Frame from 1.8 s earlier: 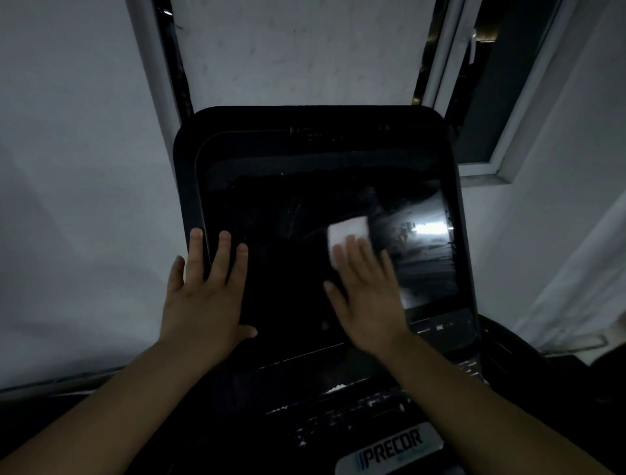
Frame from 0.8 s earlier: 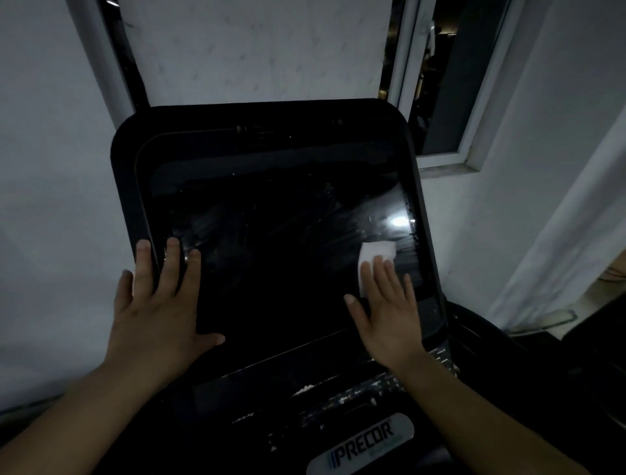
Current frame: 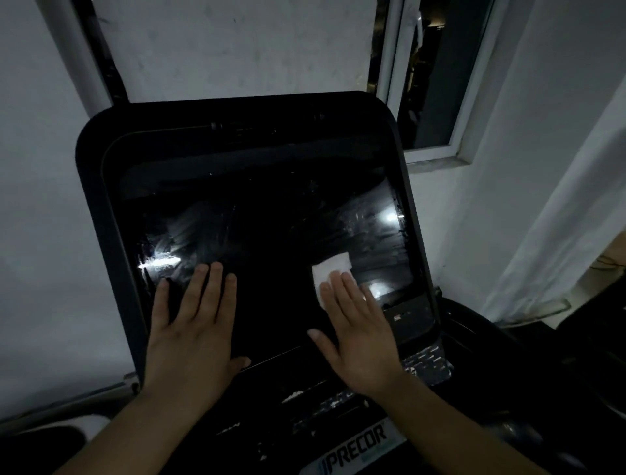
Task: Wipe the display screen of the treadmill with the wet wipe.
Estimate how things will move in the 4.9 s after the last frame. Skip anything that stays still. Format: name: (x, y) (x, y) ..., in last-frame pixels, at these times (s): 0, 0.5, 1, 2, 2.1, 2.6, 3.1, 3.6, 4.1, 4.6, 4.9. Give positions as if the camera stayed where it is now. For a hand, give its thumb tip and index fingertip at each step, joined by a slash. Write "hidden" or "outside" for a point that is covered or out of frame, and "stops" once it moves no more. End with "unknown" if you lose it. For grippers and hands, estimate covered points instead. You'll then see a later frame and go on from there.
white wet wipe: (333, 275) (346, 244) (322, 242) (380, 197) (336, 206) (364, 175) (375, 170) (341, 173) (288, 186) (292, 185) (366, 166)
left hand: (241, 379)/(221, 286) (240, 386)/(224, 288) (239, 392)/(225, 290) (242, 388)/(225, 288) (242, 387)/(225, 289) (242, 388)/(226, 292) (242, 383)/(226, 289) (241, 388)/(227, 290) (247, 375)/(232, 289) (244, 360)/(225, 288) (235, 391)/(226, 290)
right hand: (314, 328)/(330, 283) (325, 292)/(339, 251) (302, 293)/(318, 251) (345, 225)/(369, 201) (306, 248)/(327, 215) (327, 203)/(353, 178) (344, 199)/(366, 172) (319, 211)/(334, 176) (279, 237)/(285, 195) (273, 237)/(287, 194) (335, 195)/(357, 169)

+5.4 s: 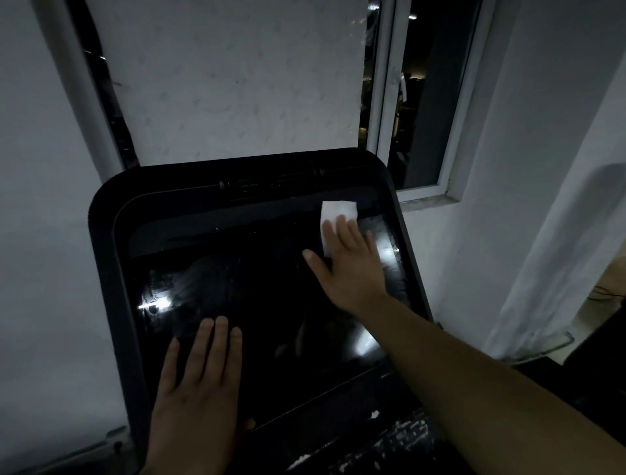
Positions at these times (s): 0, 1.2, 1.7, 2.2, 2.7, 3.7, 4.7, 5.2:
white wet wipe: (338, 221) (305, 317) (389, 309) (412, 322) (309, 312) (217, 278) (192, 391) (200, 397)
left hand: (239, 467)/(230, 347) (255, 406)/(227, 323) (254, 408)/(226, 324) (253, 409)/(226, 323) (250, 411)/(225, 325) (207, 417)/(162, 334) (185, 443)/(146, 341) (173, 416)/(163, 346)
right hand: (311, 252)/(328, 222) (291, 366)/(295, 329) (370, 339)/(382, 313) (387, 348)/(406, 321) (294, 353)/(310, 314) (234, 337)/(220, 292) (205, 402)/(204, 394) (220, 388)/(212, 390)

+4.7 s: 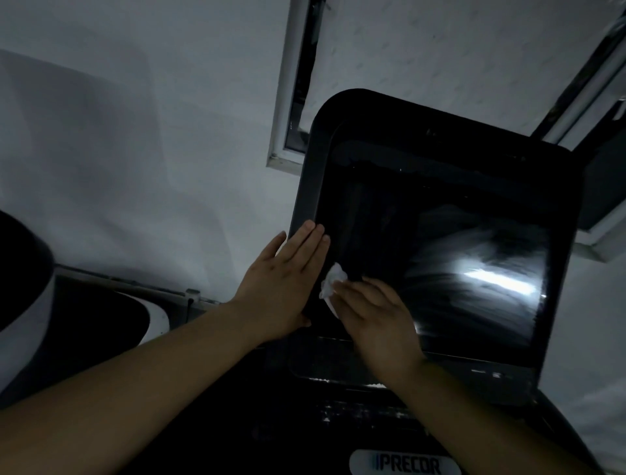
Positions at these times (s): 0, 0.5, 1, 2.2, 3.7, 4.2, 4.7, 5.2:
white wet wipe: (334, 287) (334, 295) (337, 306) (379, 281) (470, 298) (446, 327) (452, 331) (519, 340)
left hand: (314, 319)/(323, 232) (318, 296)/(330, 243) (324, 287)/(329, 278) (363, 284)/(372, 258) (328, 320)/(341, 236) (371, 345)/(394, 262) (404, 346)/(423, 267) (416, 338)/(440, 268)
right hand: (342, 300)/(338, 295) (352, 297)/(345, 295) (348, 306)/(342, 283) (397, 277)/(404, 251) (467, 321)/(468, 299) (448, 354)/(446, 327) (446, 358)/(452, 332) (508, 361)/(515, 340)

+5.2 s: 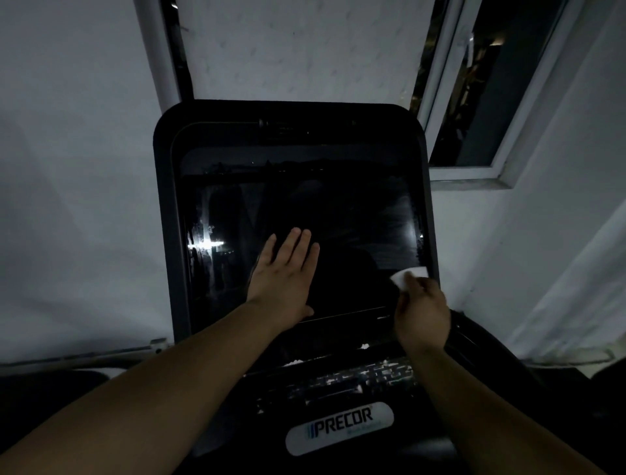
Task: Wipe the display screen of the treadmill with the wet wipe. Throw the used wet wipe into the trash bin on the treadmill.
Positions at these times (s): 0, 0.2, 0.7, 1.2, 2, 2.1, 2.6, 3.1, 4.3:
white wet wipe: (409, 278) (379, 275) (367, 288) (360, 283) outside outside outside hidden outside
left hand: (314, 307)/(313, 238) (313, 307)/(313, 238) (313, 306)/(313, 238) (324, 323)/(319, 241) outside/(568, 349) outside unknown
right hand: (404, 299)/(407, 279) (375, 300)/(379, 277) (364, 311)/(363, 290) (372, 293)/(360, 283) outside outside outside unknown

